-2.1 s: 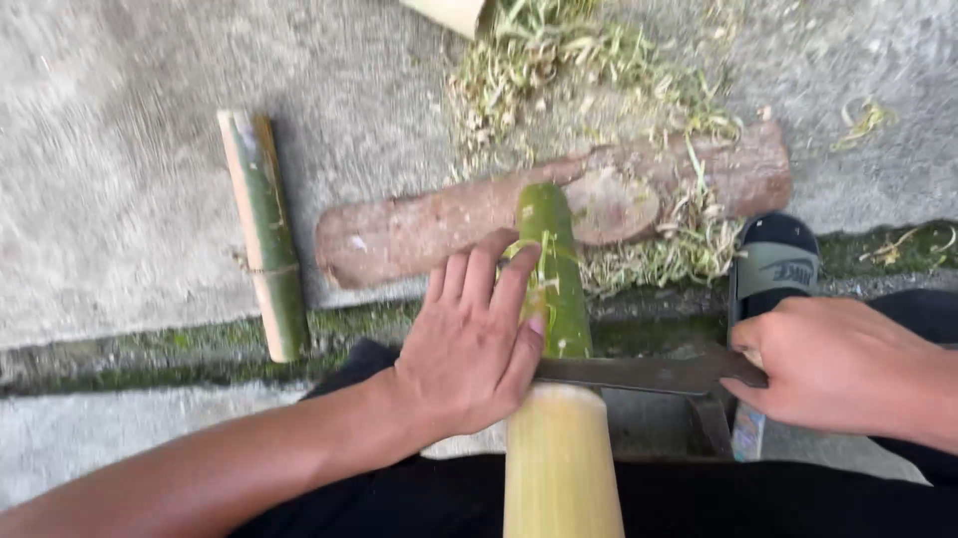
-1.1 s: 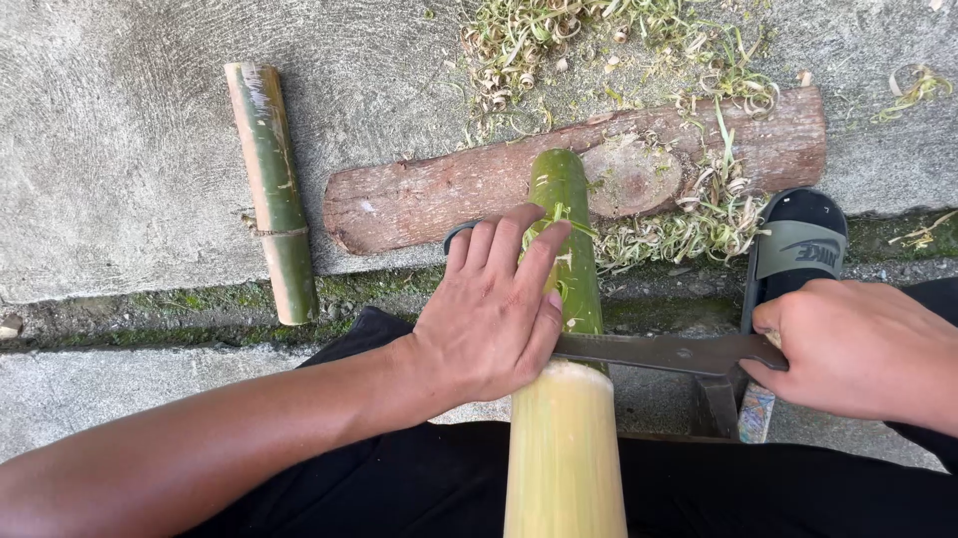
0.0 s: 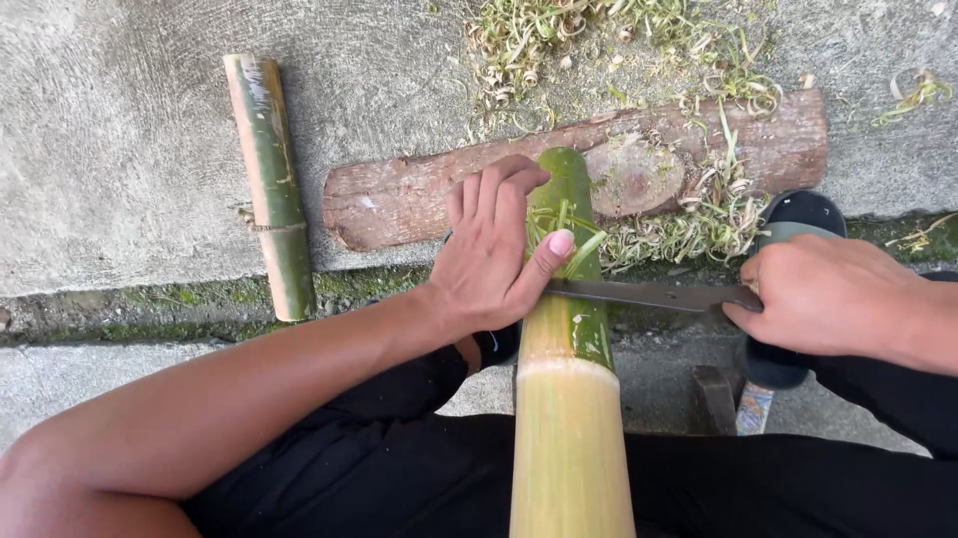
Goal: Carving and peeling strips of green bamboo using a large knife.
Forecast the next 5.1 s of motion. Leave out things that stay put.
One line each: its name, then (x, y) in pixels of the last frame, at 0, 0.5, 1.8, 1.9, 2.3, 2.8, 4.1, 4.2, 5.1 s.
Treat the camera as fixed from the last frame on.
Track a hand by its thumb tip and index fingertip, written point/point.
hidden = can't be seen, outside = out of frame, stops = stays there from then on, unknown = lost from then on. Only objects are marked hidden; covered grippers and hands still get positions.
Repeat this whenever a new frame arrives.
large knife: (671, 297) (670, 273) (660, 313) (658, 298) (663, 277) (663, 270) (710, 262) (719, 270) (727, 176)
long half-peeled bamboo pole: (566, 366) (570, 366) (547, 371) (548, 372) (554, 376) (562, 373) (507, 348) (440, 376) (533, 349)
left hand: (562, 236)/(538, 169) (558, 228)/(532, 158) (534, 265)/(509, 210) (532, 249)/(507, 195) (542, 238)/(516, 175) (543, 233)/(517, 171) (476, 537)/(534, 484) (471, 482)/(522, 408) (522, 525)/(576, 511)
right hand: (736, 315)/(774, 311) (731, 291)/(768, 288) (758, 327)/(798, 318) (750, 312)/(791, 302) (732, 289)/(757, 273) (728, 281)/(770, 277) (783, 291)/(848, 283) (780, 294)/(839, 279) (790, 223)/(872, 221)

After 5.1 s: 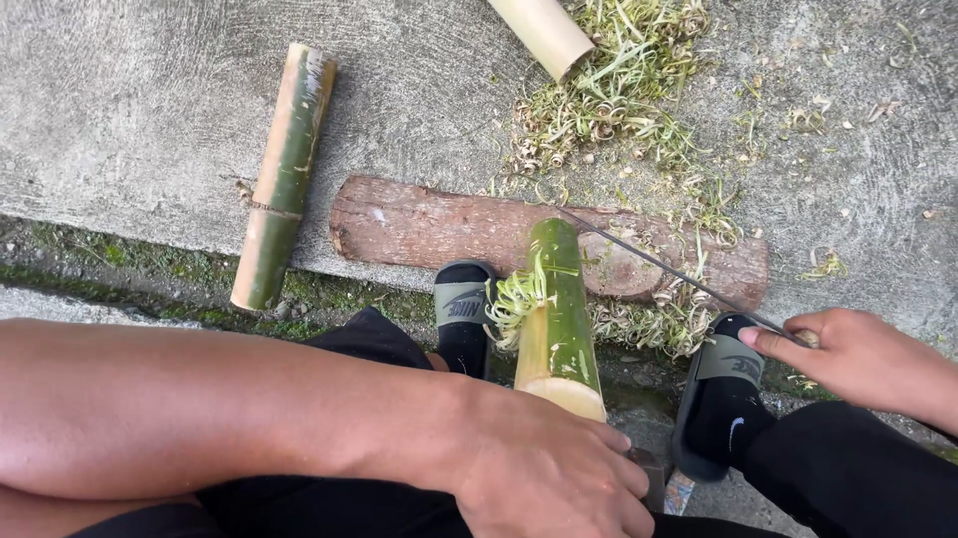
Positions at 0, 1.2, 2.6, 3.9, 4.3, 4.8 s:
large knife: (704, 288) (676, 383) (687, 430) (681, 392) (687, 363) (679, 398)
long half-peeled bamboo pole: (558, 386) (573, 401) (582, 380) (612, 408) (601, 421) (605, 406)
left hand: outside outside/(628, 518) (604, 344)/(574, 311) (647, 496)/(630, 479) outside outside
right hand: (750, 336)/(797, 352) (749, 418)/(807, 420) (742, 480)/(788, 463) (741, 428)/(786, 442) (749, 401)/(781, 424) (748, 434)/(817, 466)

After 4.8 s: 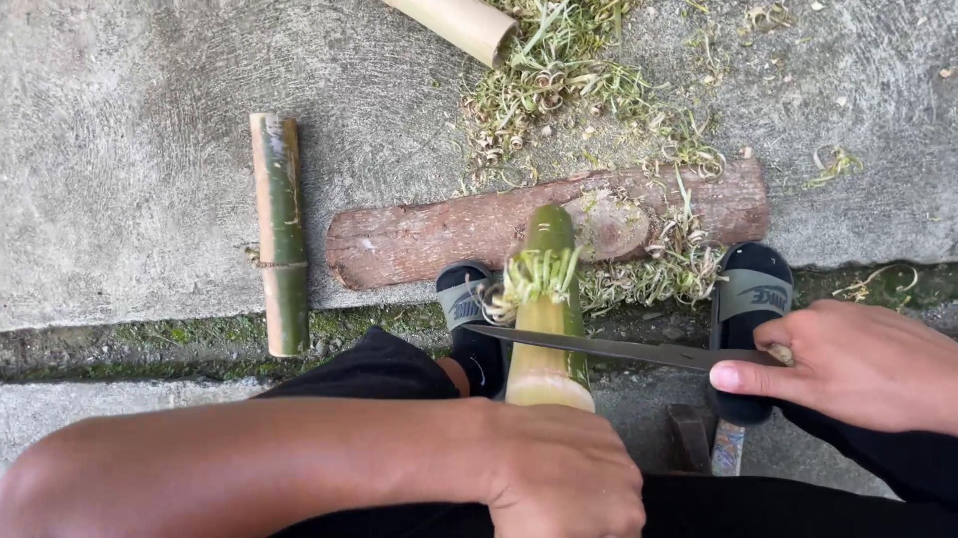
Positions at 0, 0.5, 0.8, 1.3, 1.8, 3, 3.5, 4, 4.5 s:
large knife: (656, 354) (672, 375) (650, 368) (651, 353) (655, 326) (790, 176) (865, 139) (867, 121) (835, 199)
long half-peeled bamboo pole: (548, 383) (582, 350) (574, 369) (575, 382) (591, 394) (595, 414) (627, 447) (594, 440) (600, 401)
left hand: outside/(572, 523) (581, 469)/(603, 429) (562, 526)/(627, 507) (543, 535)/(610, 514) (549, 500)/(636, 511) (529, 465)/(641, 491) (572, 450)/(683, 445) (548, 458)/(651, 478) (556, 433)/(650, 437)
right hand: (726, 375)/(817, 391) (730, 394)/(796, 393) (721, 388)/(788, 393) (718, 388)/(769, 379) (722, 357)/(771, 366) (880, 259)/outside (946, 237)/outside (946, 224)/outside (921, 290)/outside

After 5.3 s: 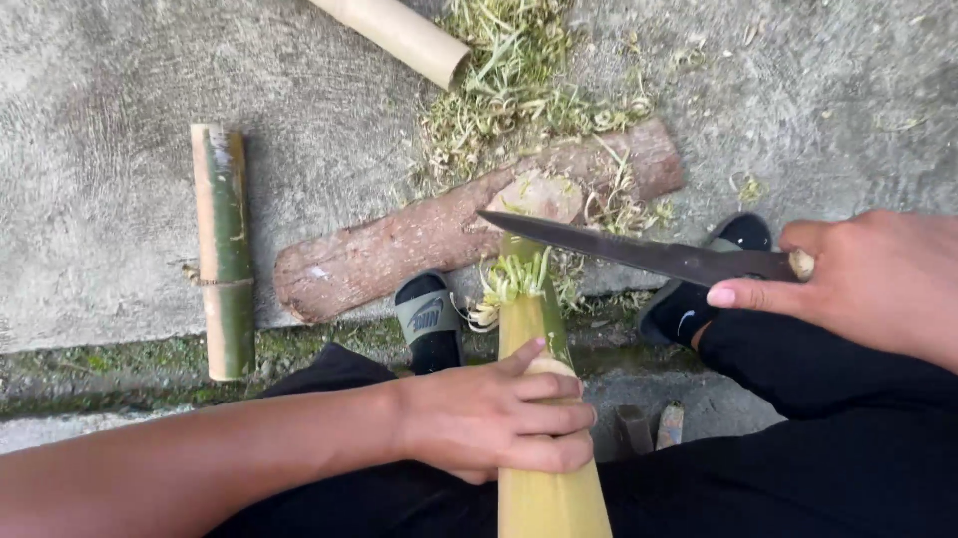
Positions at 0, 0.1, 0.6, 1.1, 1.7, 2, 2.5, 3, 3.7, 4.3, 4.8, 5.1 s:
large knife: (666, 260) (657, 273) (658, 342) (662, 319) (663, 323) (667, 317) (675, 315) (672, 347) (625, 391) (623, 399) (622, 400) (619, 374)
long half-peeled bamboo pole: (540, 377) (541, 396) (568, 379) (583, 375) (553, 379) (553, 380) (555, 371) (548, 367) (530, 378) (529, 381) (532, 388) (544, 397)
left hand: (513, 473)/(584, 465) (514, 484)/(582, 480) (544, 482)/(615, 466) (571, 534)/(631, 519) (537, 496)/(568, 507) (538, 499)/(577, 494) (550, 472)/(580, 470) (486, 386)/(548, 363) (522, 339)/(518, 287) (515, 349)/(518, 281) (509, 350)/(521, 282) (499, 337)/(519, 270)
right hand: (734, 321)/(822, 303) (728, 311)/(818, 302) (727, 368)/(784, 357) (728, 348)/(797, 339) (729, 357)/(807, 363) (739, 349)/(810, 354) (748, 348)/(810, 350) (736, 373)/(779, 367) (668, 423)/(724, 411) (661, 432)/(724, 412) (652, 427)/(703, 392) (630, 395)/(705, 378)

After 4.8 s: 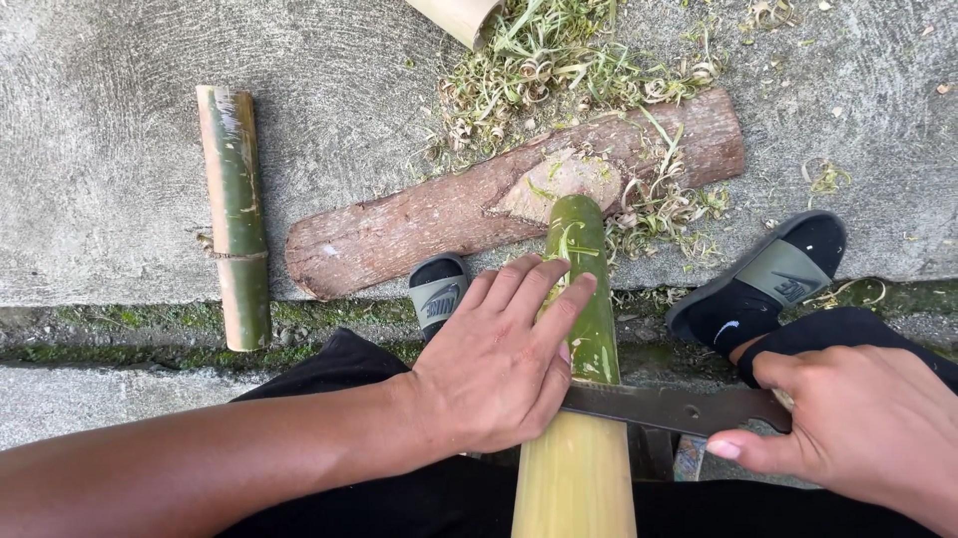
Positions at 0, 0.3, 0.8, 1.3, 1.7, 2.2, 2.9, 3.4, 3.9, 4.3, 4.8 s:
large knife: (681, 409) (682, 381) (683, 280) (691, 279) (676, 287) (690, 276) (696, 308) (693, 393) (682, 394) (683, 393) (670, 393)
long half-peeled bamboo pole: (578, 392) (590, 402) (591, 399) (575, 379) (583, 380) (567, 375) (578, 379) (554, 382) (552, 375) (556, 373) (553, 392)
left hand: (553, 344)/(574, 265) (543, 327)/(574, 251) (552, 465)/(638, 493) (572, 463)/(598, 470) (583, 472)/(603, 470) (567, 451)/(603, 454) (530, 427)/(611, 418) (557, 317)/(541, 268) (544, 335)/(541, 274) (544, 330)/(545, 262) (534, 343)/(534, 276)
right hand: (710, 437)/(776, 400) (690, 400)/(784, 387) (764, 320)/(827, 309) (760, 313)/(832, 313) (747, 321)/(825, 327) (768, 314)/(824, 314) (772, 344)/(845, 353) (742, 413)/(802, 390) (745, 419)/(830, 398) (732, 422)/(821, 404) (725, 405)/(830, 394)

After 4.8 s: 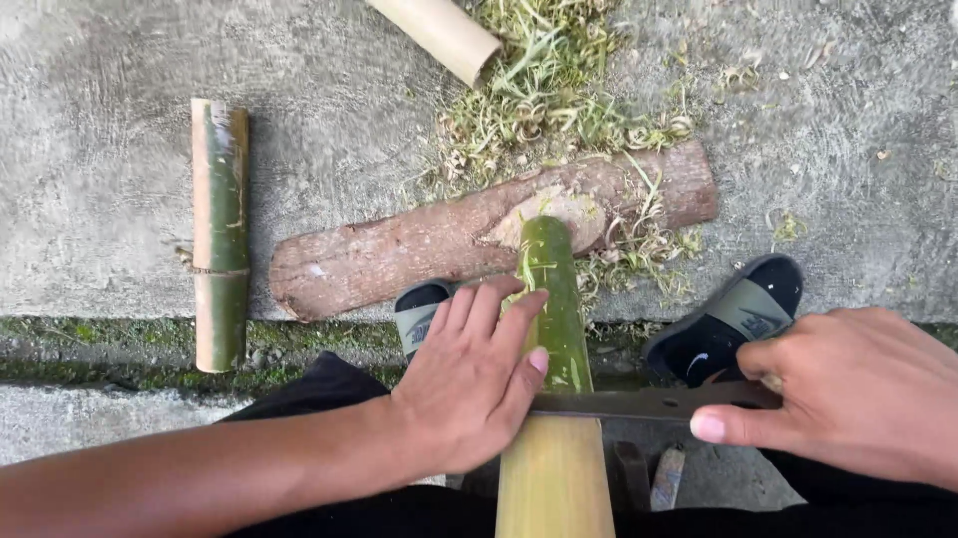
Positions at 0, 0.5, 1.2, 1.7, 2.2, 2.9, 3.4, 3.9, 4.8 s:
large knife: (659, 403) (657, 406) (663, 396) (667, 402) (667, 401) (668, 373) (667, 355) (672, 345) (656, 390)
long half-peeled bamboo pole: (552, 400) (549, 396) (549, 400) (543, 398) (545, 401) (556, 410) (557, 418) (556, 418) (540, 417)
left hand: (536, 353)/(536, 290) (540, 348)/(543, 286) (531, 355)/(540, 287) (530, 357)/(541, 283) (531, 359)/(541, 286) (540, 320)/(545, 259) (547, 305)/(545, 246) (544, 302)/(538, 238) (517, 341)/(516, 275)
right hand: (706, 417)/(796, 409) (694, 432)/(751, 415) (682, 421)/(772, 398) (680, 430)/(733, 396) (682, 430)/(759, 398) (669, 393)/(753, 384) (657, 375)/(742, 372) (653, 355)/(731, 353) (669, 406)/(736, 396)

